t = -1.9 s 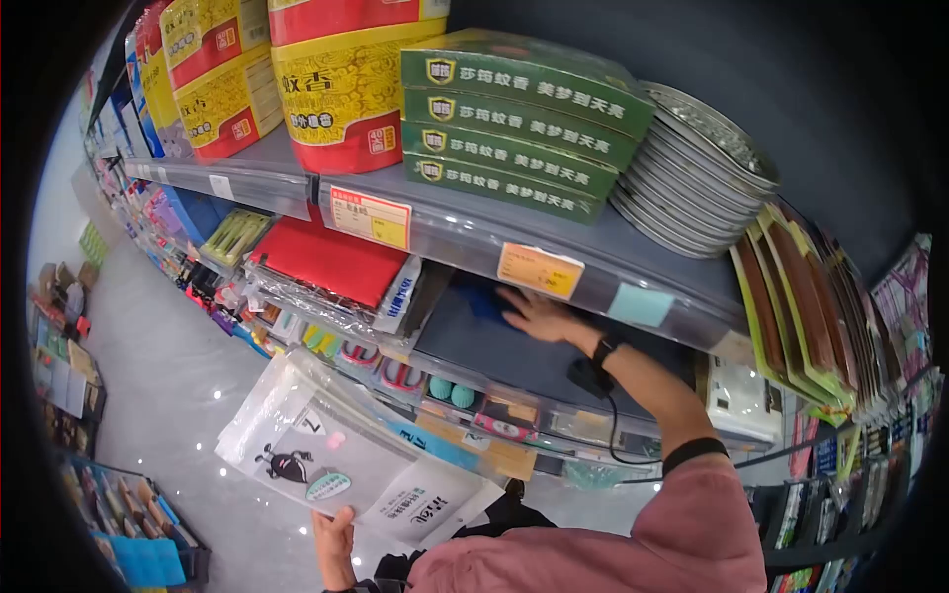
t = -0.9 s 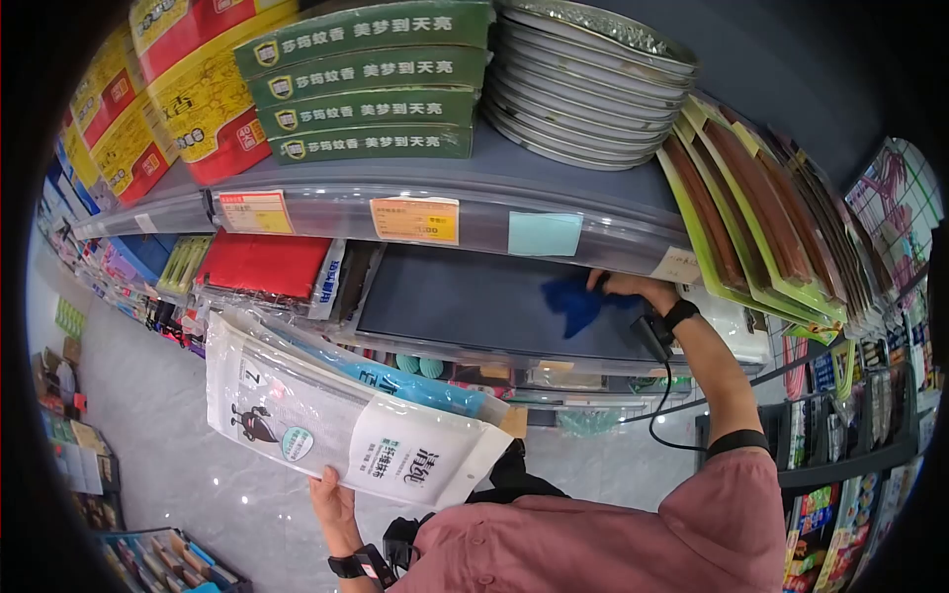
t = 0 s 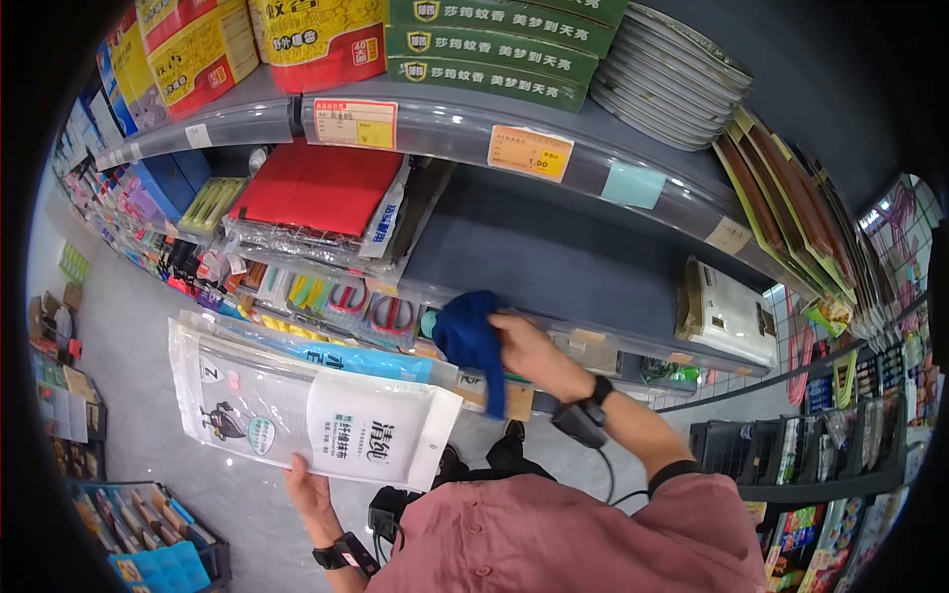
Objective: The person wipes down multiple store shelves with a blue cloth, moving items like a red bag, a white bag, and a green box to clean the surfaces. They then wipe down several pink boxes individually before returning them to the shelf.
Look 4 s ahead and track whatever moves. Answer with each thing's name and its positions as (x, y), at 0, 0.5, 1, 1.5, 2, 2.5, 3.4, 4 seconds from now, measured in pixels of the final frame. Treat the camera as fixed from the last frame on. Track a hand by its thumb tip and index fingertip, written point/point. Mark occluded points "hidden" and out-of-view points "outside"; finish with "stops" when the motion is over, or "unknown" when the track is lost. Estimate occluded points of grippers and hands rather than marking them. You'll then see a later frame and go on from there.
blue cloth: (470, 335) (535, 366) (480, 339) (573, 369) (652, 393) (712, 409) (641, 431) (442, 499)
stack of white plastic packets: (314, 408) (309, 421) (344, 443) (536, 404) (591, 350) (596, 277) (570, 260) (570, 260)
left hand: (296, 457)/(289, 428) (291, 469)/(285, 445) (333, 492)/(325, 466) (524, 450)/(505, 422) (579, 376)/(575, 356) (589, 291)/(588, 283) (629, 394)/(612, 372) (437, 513)/(420, 511)
right hand: (489, 313)/(476, 303) (561, 352)/(559, 354) (524, 345)/(520, 346) (745, 374)/(746, 362) (756, 382)/(761, 367) (741, 400)/(733, 389) (649, 425)/(632, 418) (457, 484)/(444, 477)

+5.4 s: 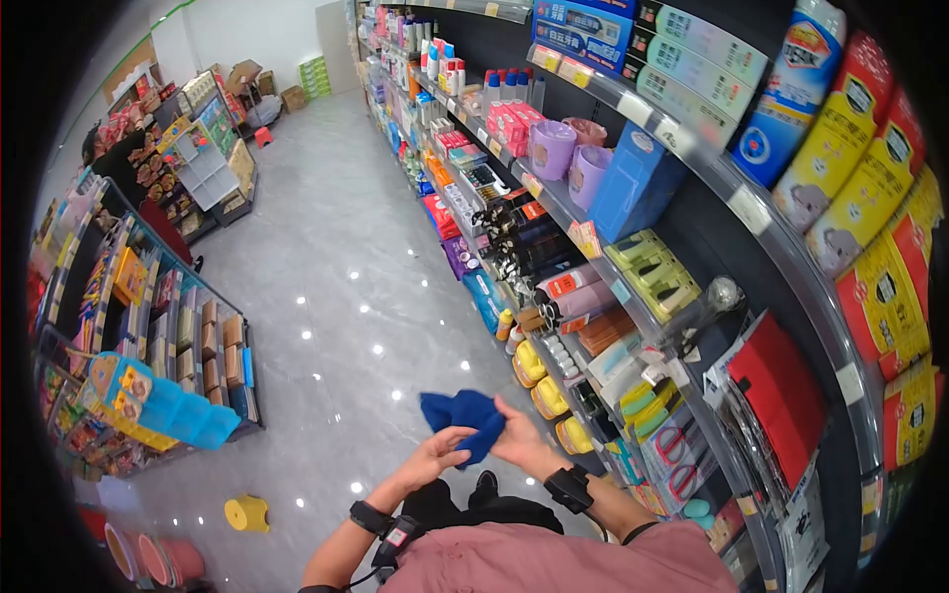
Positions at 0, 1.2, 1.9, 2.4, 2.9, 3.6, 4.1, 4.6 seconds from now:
blue cloth: (464, 420) (519, 194) (474, 146) (449, 120) (485, 127) (513, 158) (511, 156) (501, 148)
bunch of three pink boxes: (516, 113) (516, 113) (516, 113) (516, 113) (516, 113) (526, 117) (521, 101) (489, 97)
left hand: (468, 453)/(474, 436) (325, 227)/(329, 229) (361, 153)/(364, 157) (381, 139)/(384, 141) (457, 109)/(473, 101) (503, 119)/(539, 104) (501, 105)/(531, 85) (468, 93)/(503, 91)
right hand: (499, 396)/(472, 400) (520, 193)/(535, 186) (474, 143)/(481, 143) (443, 126)/(453, 117) (491, 122)/(506, 126) (529, 156)/(533, 157) (529, 156)/(531, 153) (477, 146)/(502, 139)

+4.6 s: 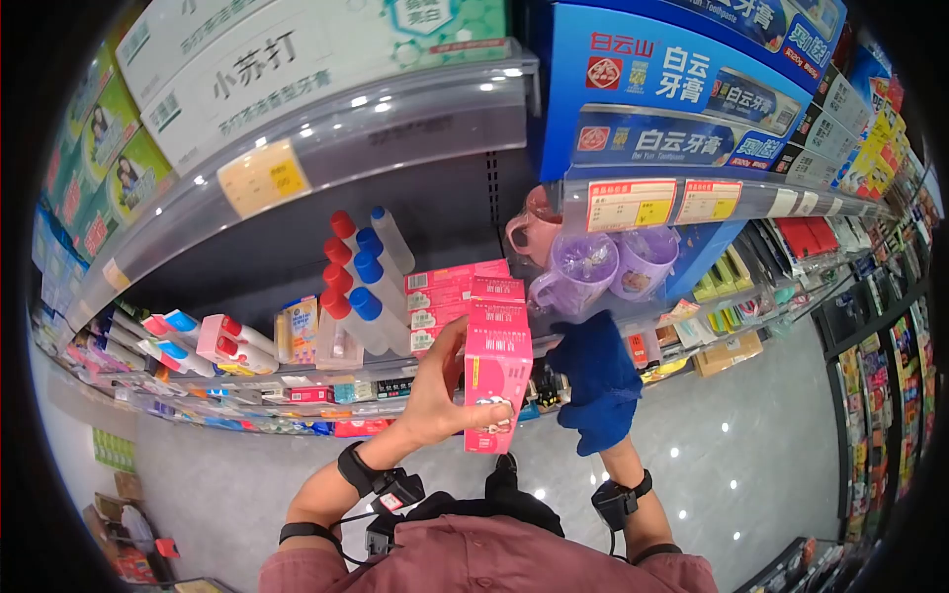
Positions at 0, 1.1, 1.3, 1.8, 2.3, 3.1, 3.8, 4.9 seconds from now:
blue cloth: (598, 380) (388, 553) (420, 562) (479, 526) (472, 516) (380, 522) (480, 541) (541, 463)
bunch of three pink boxes: (497, 360) (358, 515) (387, 517) (446, 535) (443, 528) (404, 469) (453, 481) (308, 317)
left hand: (509, 414)/(480, 320) (335, 515)/(369, 503) (384, 537)/(384, 501) (444, 545)/(464, 522) (433, 523)/(457, 511) (369, 475)/(402, 464) (478, 518)/(408, 464) (339, 309)/(285, 281)
right hand: (555, 414)/(559, 366) (369, 568)/(377, 548) (396, 557)/(399, 539) (452, 548)/(455, 493) (458, 493)/(464, 481) (400, 550)/(385, 500) (485, 485)/(464, 485) (572, 461)/(545, 441)

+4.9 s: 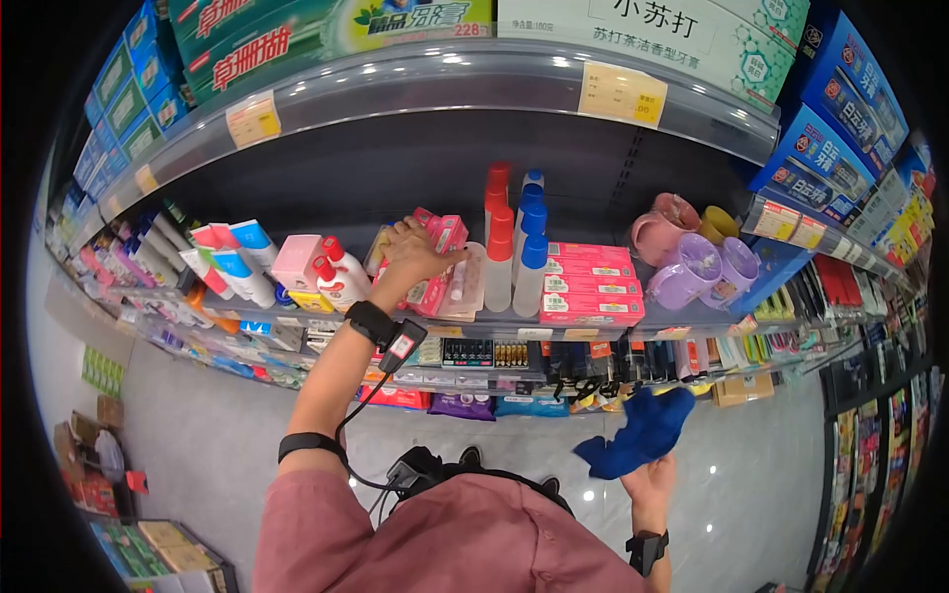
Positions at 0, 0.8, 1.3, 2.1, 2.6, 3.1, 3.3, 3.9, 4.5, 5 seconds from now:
blue cloth: (641, 433) (665, 468) (681, 487) (684, 416) (576, 274) (576, 231) (577, 233) (568, 306) (628, 385) (621, 428)
bunch of pink toothpaste boxes: (590, 285) (590, 285) (601, 280) (619, 388) (465, 404) (433, 411) (430, 415) (486, 402) (563, 421) (574, 407)
left hand: (468, 258)/(404, 218) (616, 336)/(623, 252) (606, 315)/(628, 237) (591, 456)/(624, 316) (475, 468)/(441, 350) (450, 467)/(402, 369) (448, 471)/(396, 373) (497, 456)/(462, 343) (542, 435)/(566, 391) (559, 395)/(592, 376)
right hand: (667, 433)/(649, 412) (699, 458)/(679, 441) (709, 483)/(696, 466) (721, 408)/(693, 386) (567, 309)/(561, 277) (546, 242)/(565, 222) (556, 241)/(588, 226) (589, 311)/(591, 304) (643, 369)/(617, 365) (611, 498)/(601, 467)

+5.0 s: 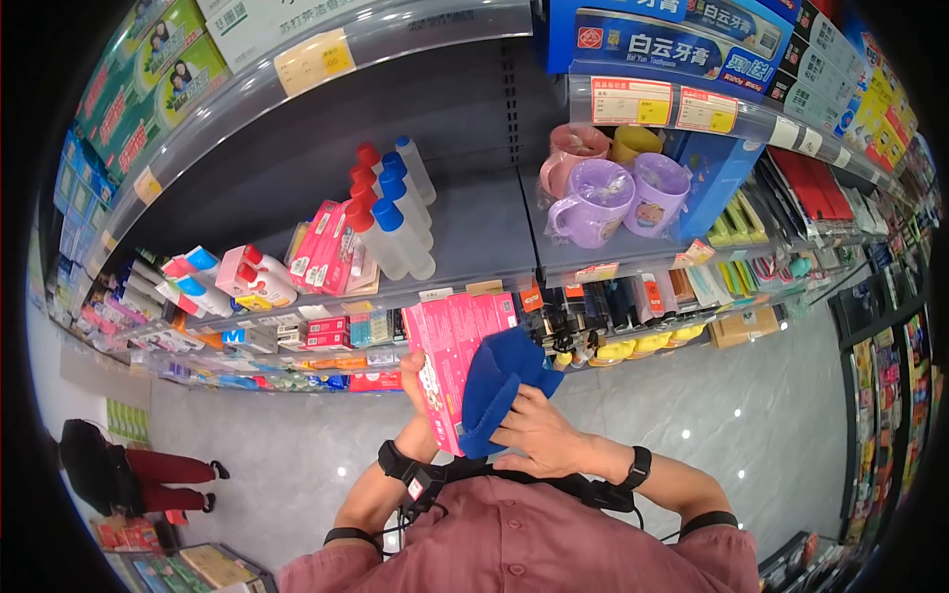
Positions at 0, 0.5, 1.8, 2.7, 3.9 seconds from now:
blue cloth: (501, 382) (559, 338) (528, 445) hidden (556, 398)
bunch of pink toothpaste boxes: (457, 363) (506, 393) (525, 364) (517, 378) (490, 376)
left hand: (414, 350)/(470, 329) (451, 365)/(497, 348) (477, 339)/(480, 332) (538, 399)/(479, 341) (453, 380)/(487, 363)
right hand: (494, 462)/(484, 427) (571, 332)/(561, 318) (568, 375)/(530, 351) (529, 411)/(517, 358) (530, 379)/(526, 366)

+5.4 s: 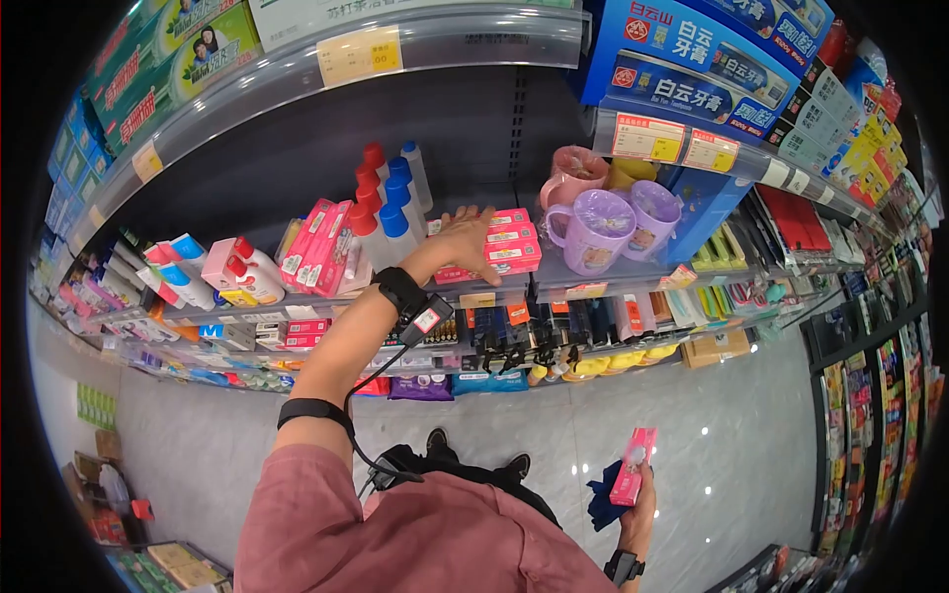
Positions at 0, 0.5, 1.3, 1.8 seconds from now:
blue cloth: (603, 497) (587, 491) (587, 382) (508, 414)
single pink toothpaste box: (635, 466) (616, 461) (523, 404) (483, 452)
left hand: (486, 284)/(487, 209) (500, 309)/(499, 223) (545, 418)/(527, 382) (505, 456)/(488, 421)
right hand: (645, 462)/(630, 461) (631, 458)/(617, 454) (573, 413)/(567, 396) (534, 407)/(516, 392)

